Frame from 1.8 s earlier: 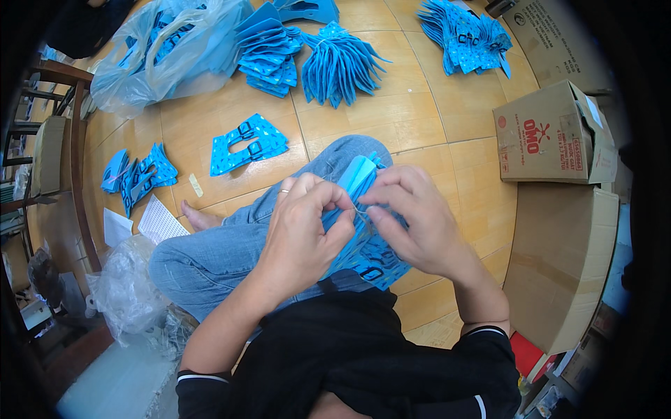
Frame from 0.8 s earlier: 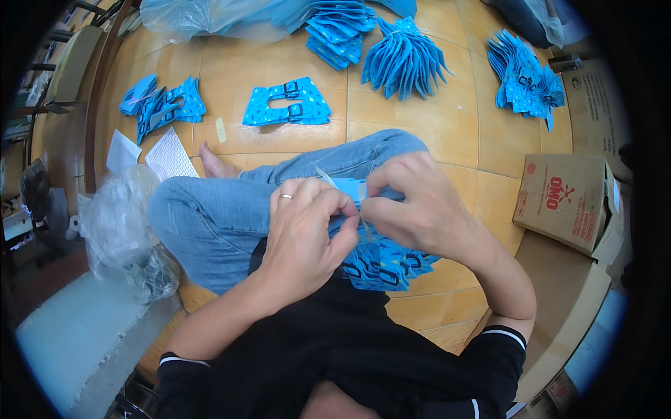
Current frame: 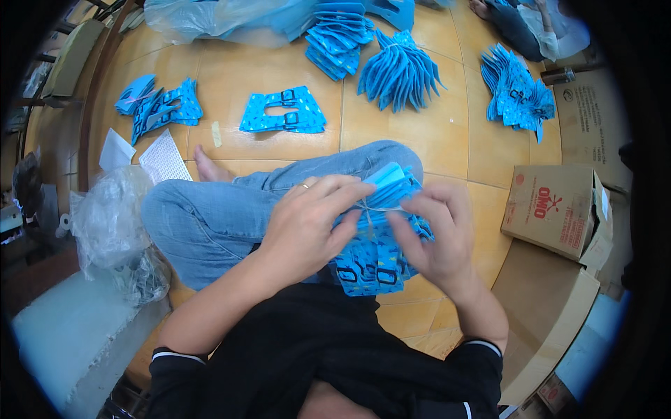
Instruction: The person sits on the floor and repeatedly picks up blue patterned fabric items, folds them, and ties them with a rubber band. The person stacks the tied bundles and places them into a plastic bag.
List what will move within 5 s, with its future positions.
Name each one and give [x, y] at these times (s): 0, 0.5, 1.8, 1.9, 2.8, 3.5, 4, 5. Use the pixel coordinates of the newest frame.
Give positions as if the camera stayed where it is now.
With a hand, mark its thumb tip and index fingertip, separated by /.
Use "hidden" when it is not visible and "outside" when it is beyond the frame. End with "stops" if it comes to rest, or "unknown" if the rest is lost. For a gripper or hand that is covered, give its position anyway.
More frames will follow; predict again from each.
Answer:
large bundle of blue patterned fabric pieces: [375, 236] [369, 232] [259, 228] [264, 255] [299, 233] [301, 223] [316, 221] [269, 178]
thin pale tie string: [367, 209] hidden [335, 218] [281, 310] [282, 222] [290, 190] [321, 172] [421, 71]
left hand: [358, 216]/[366, 194] [365, 239]/[368, 194] [264, 299]/[255, 275] [266, 333]/[251, 316] [241, 239]/[245, 254] [232, 222]/[258, 211] [265, 215]/[274, 200] [270, 176]/[233, 146]
right hand: [394, 216]/[407, 204] [387, 234]/[389, 229] [271, 295]/[280, 290] [273, 337]/[283, 326] [358, 218]/[358, 246] [372, 216]/[364, 233] [379, 225]/[376, 237] [550, 23]/[533, 71]

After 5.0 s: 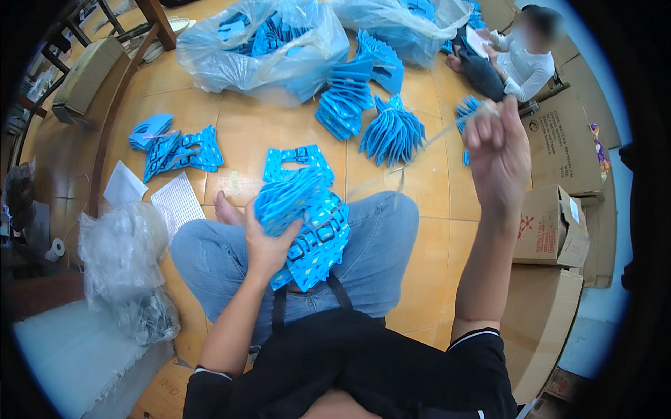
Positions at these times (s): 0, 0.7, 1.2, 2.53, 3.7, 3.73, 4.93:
large bundle of blue patterned fabric pieces: [304, 222] [173, 280] [201, 252] [298, 260] [314, 273] [313, 271] [321, 269]
thin pale tie string: [430, 141] [254, 144] [247, 153] stops
left hand: [300, 221]/[267, 193] [145, 310]/[157, 289] [165, 269]/[182, 250] [286, 305]/[283, 297] [313, 251]/[309, 214] [310, 245]/[306, 212] [255, 132]/[271, 126]
right hand: [510, 106]/[497, 139] [224, 99]/[230, 100] [278, 148]/[268, 148] [331, 252]/[329, 224] [365, 163]/[360, 143] [368, 157]/[362, 141] [406, 110]/[386, 132]

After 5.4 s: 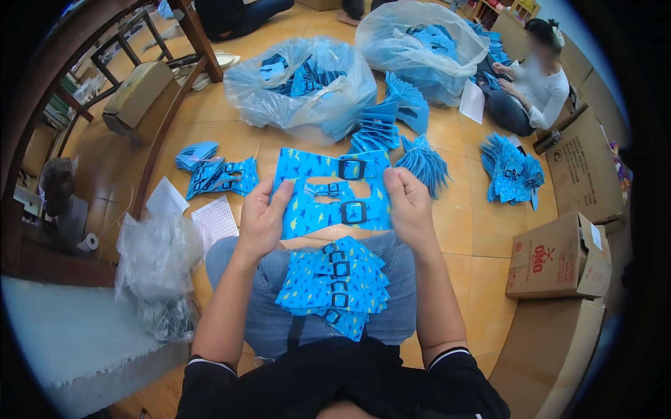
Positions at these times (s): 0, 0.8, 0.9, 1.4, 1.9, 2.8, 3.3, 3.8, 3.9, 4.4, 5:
single blue patterned fabric piece with buckles: [333, 193] [361, 181] [363, 182] [355, 201] [337, 215] [326, 226] [234, 223] [239, 213] [237, 210] [225, 219] [224, 220]
small stack of blue patterned fabric pieces: [329, 191] [329, 191] [329, 191] [329, 191] [329, 191] [329, 191] [329, 191] [329, 191] [329, 191] [328, 198] [308, 214]
left hand: [289, 185]/[297, 185] [421, 372]/[460, 375] [420, 368]/[456, 369] [297, 188]/[289, 173] [288, 199]/[296, 191] [279, 212]/[280, 205] [192, 225]/[196, 221] [195, 219]/[202, 215] [195, 222]/[203, 216] [189, 235]/[200, 222] [188, 237]/[199, 224]
right hand: [389, 172]/[382, 188] [434, 181]/[422, 198] [436, 181]/[423, 197] [417, 197]/[399, 194] [394, 208]/[385, 200] [381, 218]/[370, 214] [535, 366]/[466, 387] [467, 268]/[412, 273] [374, 175]/[358, 178] [294, 191]/[294, 187] [278, 202]/[282, 193]

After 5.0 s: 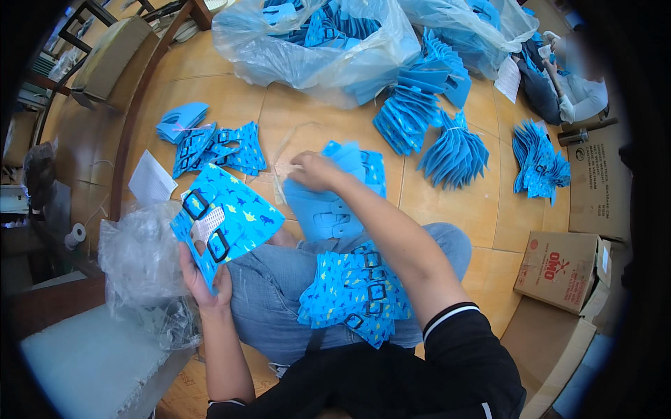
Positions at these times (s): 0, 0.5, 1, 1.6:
single blue patterned fabric piece with buckles: [222, 220] [225, 214] [225, 209] [284, 200]
small stack of blue patterned fabric pieces: [327, 201] [337, 216] [339, 224] [364, 326]
left hand: [179, 247]/[191, 230] [182, 241]/[193, 226] [181, 236]/[194, 229] [219, 221]/[233, 205]
right hand: [286, 179]/[290, 164] [331, 214]/[316, 186] [343, 231]/[332, 221] [336, 355]/[327, 328]

